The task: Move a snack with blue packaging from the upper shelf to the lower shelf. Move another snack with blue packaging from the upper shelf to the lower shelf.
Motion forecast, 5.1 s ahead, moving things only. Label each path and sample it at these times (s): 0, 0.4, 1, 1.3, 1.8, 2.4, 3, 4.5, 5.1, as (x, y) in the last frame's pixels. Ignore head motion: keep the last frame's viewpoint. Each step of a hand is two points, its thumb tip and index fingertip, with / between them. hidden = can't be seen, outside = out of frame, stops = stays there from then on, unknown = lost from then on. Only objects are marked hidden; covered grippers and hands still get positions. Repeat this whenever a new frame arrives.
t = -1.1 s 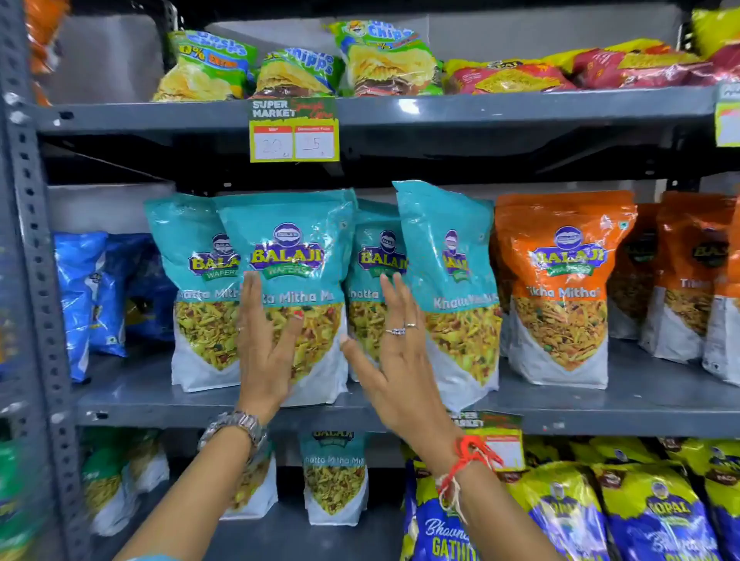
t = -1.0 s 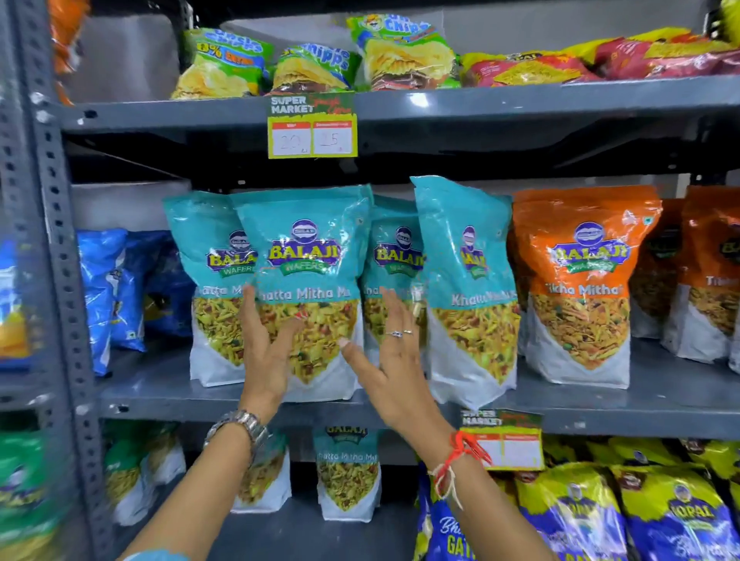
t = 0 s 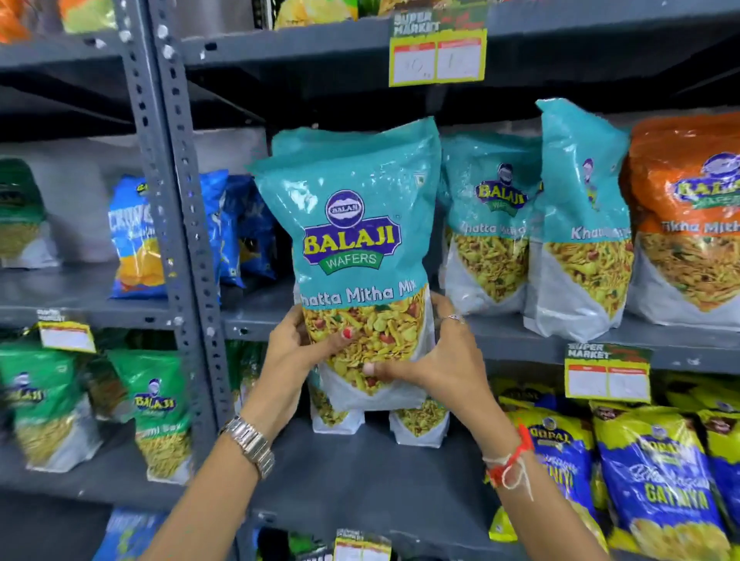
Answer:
teal Balaji snack pouch: (356, 268) (342, 393) (313, 410) stops
teal Balaji snack pouch: (580, 222) (580, 222) (580, 222) (580, 222) (580, 222) (573, 214) (526, 220) (426, 426) (425, 412)
left hand: (354, 343)/(337, 304) (331, 444)/(313, 405) (306, 440)/(290, 421) (299, 432)/(276, 406) (427, 338)/(425, 319) (607, 257)/(539, 226) (554, 277)/(523, 247) (401, 473)/(400, 436) (355, 392)/(365, 389)
right hand: (361, 369)/(412, 294) (330, 464)/(367, 408) (308, 470)/(340, 437) (323, 472)/(357, 423) (495, 383)/(525, 357) (581, 295)/(619, 256) (555, 306)/(587, 255) (411, 478)/(439, 454) (429, 406)/(450, 374)

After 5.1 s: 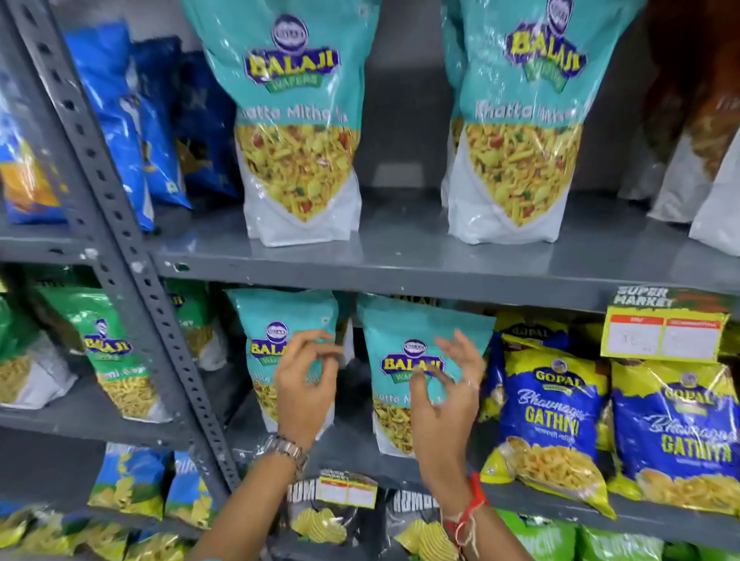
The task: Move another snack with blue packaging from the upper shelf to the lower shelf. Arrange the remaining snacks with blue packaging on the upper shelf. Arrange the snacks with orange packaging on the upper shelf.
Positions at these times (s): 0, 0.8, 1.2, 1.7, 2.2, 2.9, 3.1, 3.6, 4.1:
teal Balaji snack pouch: (294, 113) (295, 124) (292, 124) (288, 127) (288, 127) (288, 127) hidden hidden hidden
teal Balaji snack pouch: (526, 113) (526, 113) (526, 113) (537, 113) (523, 115) (544, 113) stops
orange Balaji snack pouch: (723, 197) (723, 197) (723, 197) (723, 197) (723, 197) outside outside outside outside
left hand: (328, 351)/(342, 346) (245, 153)/(260, 170) (240, 156)/(248, 170) (394, 140)/(395, 119) (463, 142)/(469, 165) outside/(703, 127) outside outside outside
right hand: (419, 368)/(448, 332) (297, 215)/(346, 174) (309, 220)/(344, 170) (528, 191)/(590, 170) (512, 210)/(565, 168) outside outside outside outside

